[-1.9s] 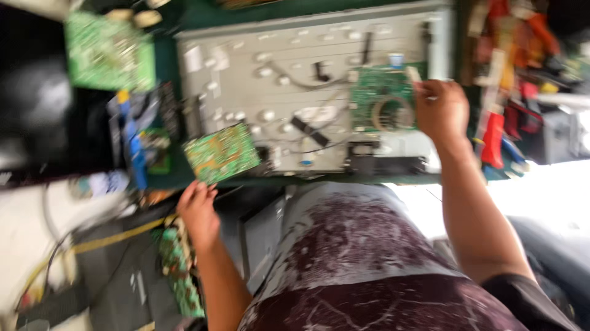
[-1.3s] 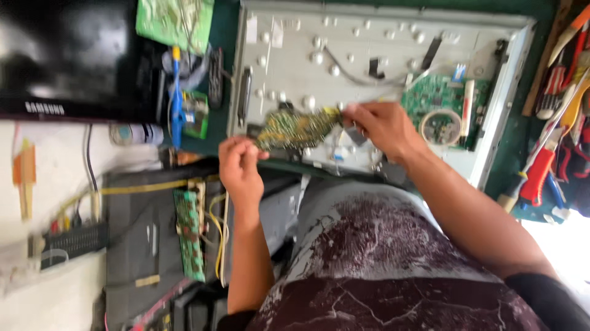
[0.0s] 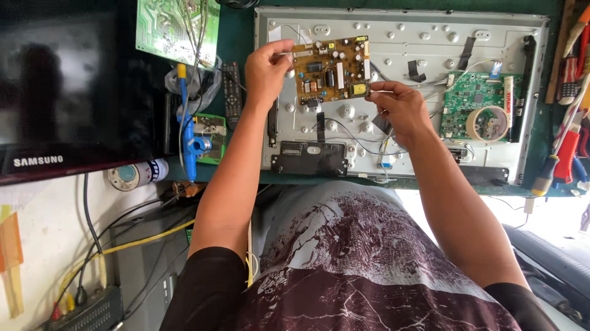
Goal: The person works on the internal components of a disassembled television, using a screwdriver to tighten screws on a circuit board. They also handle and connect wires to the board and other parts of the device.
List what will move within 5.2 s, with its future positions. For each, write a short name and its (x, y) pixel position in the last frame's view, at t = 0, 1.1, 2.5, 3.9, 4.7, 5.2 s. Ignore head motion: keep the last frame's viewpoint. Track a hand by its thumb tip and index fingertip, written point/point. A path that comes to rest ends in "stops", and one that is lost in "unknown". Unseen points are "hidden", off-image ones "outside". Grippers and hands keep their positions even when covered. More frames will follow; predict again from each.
brown power supply circuit board: (331, 70) (319, 87) stops
left hand: (291, 59)/(294, 47) (282, 77)/(290, 62) (286, 94)/(284, 80) (324, 141)/(325, 137) (333, 134)/(337, 129) (354, 124)/(363, 128)
right hand: (372, 99)/(372, 92) (351, 115)/(352, 110) (353, 104)/(351, 94) (360, 120)/(360, 118) (354, 116)/(357, 114) (367, 130)/(368, 126)

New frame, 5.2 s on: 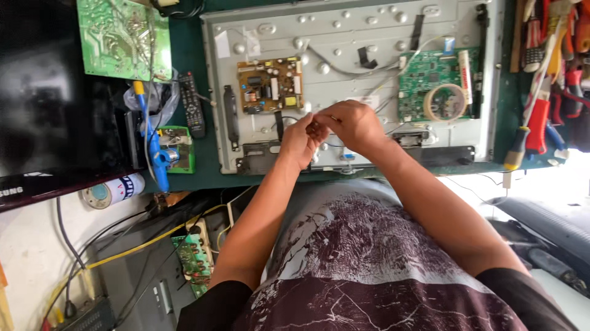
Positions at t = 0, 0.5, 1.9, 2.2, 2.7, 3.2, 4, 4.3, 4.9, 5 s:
long yellow and black screwdriver: (524, 127) (524, 127) (412, 169) (393, 161) (369, 155) (400, 81) (333, 6) (320, 4) outside outside
left hand: (311, 117)/(321, 120) (320, 106)/(319, 103) (286, 140)/(289, 139) (268, 127)/(273, 126) (249, 122)/(254, 121) (275, 108)/(286, 112) (248, 136)/(259, 127) (247, 137)/(257, 127) (244, 140)/(252, 131) (244, 140)/(253, 131)
right hand: (318, 123)/(319, 119) (552, 150)/(554, 147) (432, 183)/(432, 169) (418, 176)/(418, 160) (389, 171)/(394, 157) (340, 89)/(343, 83) (301, 29)/(303, 31) (286, 30)/(302, 32) (287, 17)/(304, 17) (290, 12)/outside

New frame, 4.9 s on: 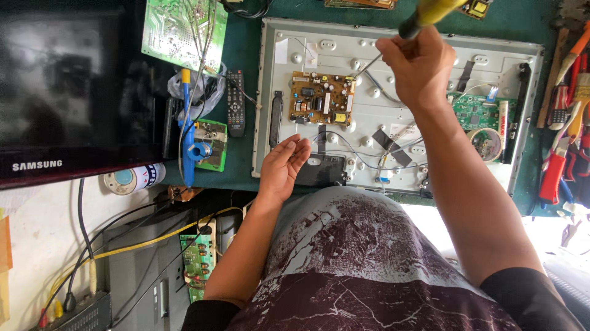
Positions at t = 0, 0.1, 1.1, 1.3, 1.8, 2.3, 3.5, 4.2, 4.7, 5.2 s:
long yellow and black screwdriver: (406, 32) (411, 33) (422, 35) (449, 23) (406, 22) (452, 35) (441, 165) (329, 90) (296, 93) (302, 95)
left hand: (292, 149)/(299, 141) (293, 149)/(300, 142) (279, 164)/(281, 159) (317, 151)/(320, 148) (314, 156)/(315, 158) (282, 155)/(281, 162) (301, 153)/(306, 154) (286, 163)/(295, 152) (288, 160)/(296, 151) (290, 154)/(296, 143)
right hand: (383, 46)/(397, 49) (387, 42)/(396, 32) (396, 39)/(399, 30) (421, 39)/(411, 39) (392, 37)/(409, 31) (418, 45)/(430, 36) (410, 179)/(426, 161) (307, 109)/(308, 105) (290, 112)/(292, 107) (287, 114)/(284, 110)

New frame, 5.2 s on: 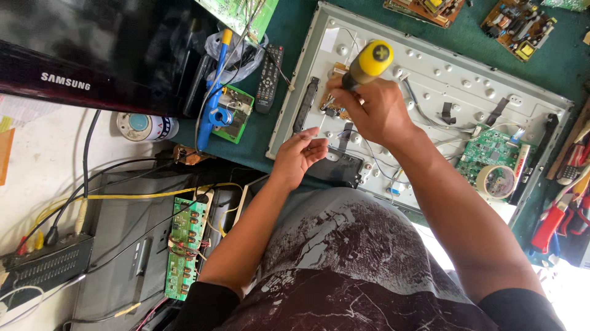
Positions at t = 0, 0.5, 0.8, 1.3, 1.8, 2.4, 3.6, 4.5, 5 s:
long yellow and black screwdriver: (352, 80) (357, 86) (358, 78) (353, 71) (358, 73) (465, 153) (457, 175) (402, 40) (376, 32)
left hand: (310, 140)/(318, 132) (327, 135)/(326, 116) (327, 134)/(325, 116) (321, 133)/(322, 137) (297, 137)/(305, 136) (295, 148)/(299, 141) (309, 145)/(314, 142) stops
right hand: (332, 95)/(330, 90) (328, 96)/(334, 80) (335, 94)/(338, 83) (342, 90)/(356, 74) (339, 86)/(363, 81) (481, 160)/(485, 147) (432, 200)/(452, 161) (370, 57)/(368, 55) (343, 53)/(353, 52)

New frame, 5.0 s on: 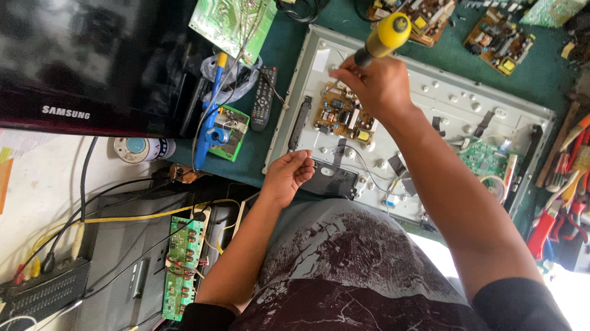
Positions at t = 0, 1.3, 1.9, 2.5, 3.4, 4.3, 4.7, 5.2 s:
long yellow and black screwdriver: (364, 56) (362, 27) (383, 43) (373, 49) (363, 50) (373, 45) (363, 43) (389, 42)
left hand: (303, 159)/(310, 157) (335, 49)/(347, 31) (321, 95)/(339, 86) (322, 97)/(340, 85) (330, 85)/(340, 73) (346, 84)/(350, 83) (347, 80)/(350, 72) (316, 95)/(322, 84)
right hand: (334, 76)/(343, 74) (361, 48)/(355, 53) (347, 78)/(355, 79) (340, 80)/(346, 76) (338, 69)/(337, 74) (361, 57)/(360, 33) (348, 58)/(356, 46) (367, 56)/(378, 42)

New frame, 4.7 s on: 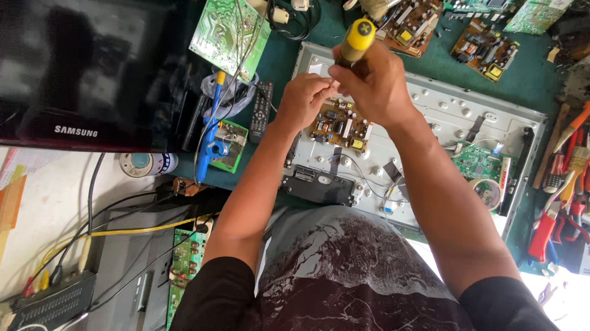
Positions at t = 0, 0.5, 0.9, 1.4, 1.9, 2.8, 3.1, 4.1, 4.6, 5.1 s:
long yellow and black screwdriver: (346, 59) (370, 56) (466, 189) (466, 232) (459, 234) (439, 165) (431, 162) (420, 154) (414, 149) (427, 141)
left hand: (337, 93)/(340, 85) (308, 108)/(314, 97) (308, 173)/(306, 165) (331, 175)/(332, 171) (328, 174)/(329, 171) (323, 148)/(321, 143) (323, 147)/(321, 142) (319, 147)/(322, 141) stops
right hand: (333, 73)/(340, 62) (350, 70)/(360, 57) (480, 193)/(483, 187) (481, 242)/(482, 234) (425, 248)/(454, 222) (414, 162)/(417, 161) (411, 161)/(413, 160) (391, 153)/(405, 150) (395, 152)/(403, 149) (424, 151)/(416, 132)

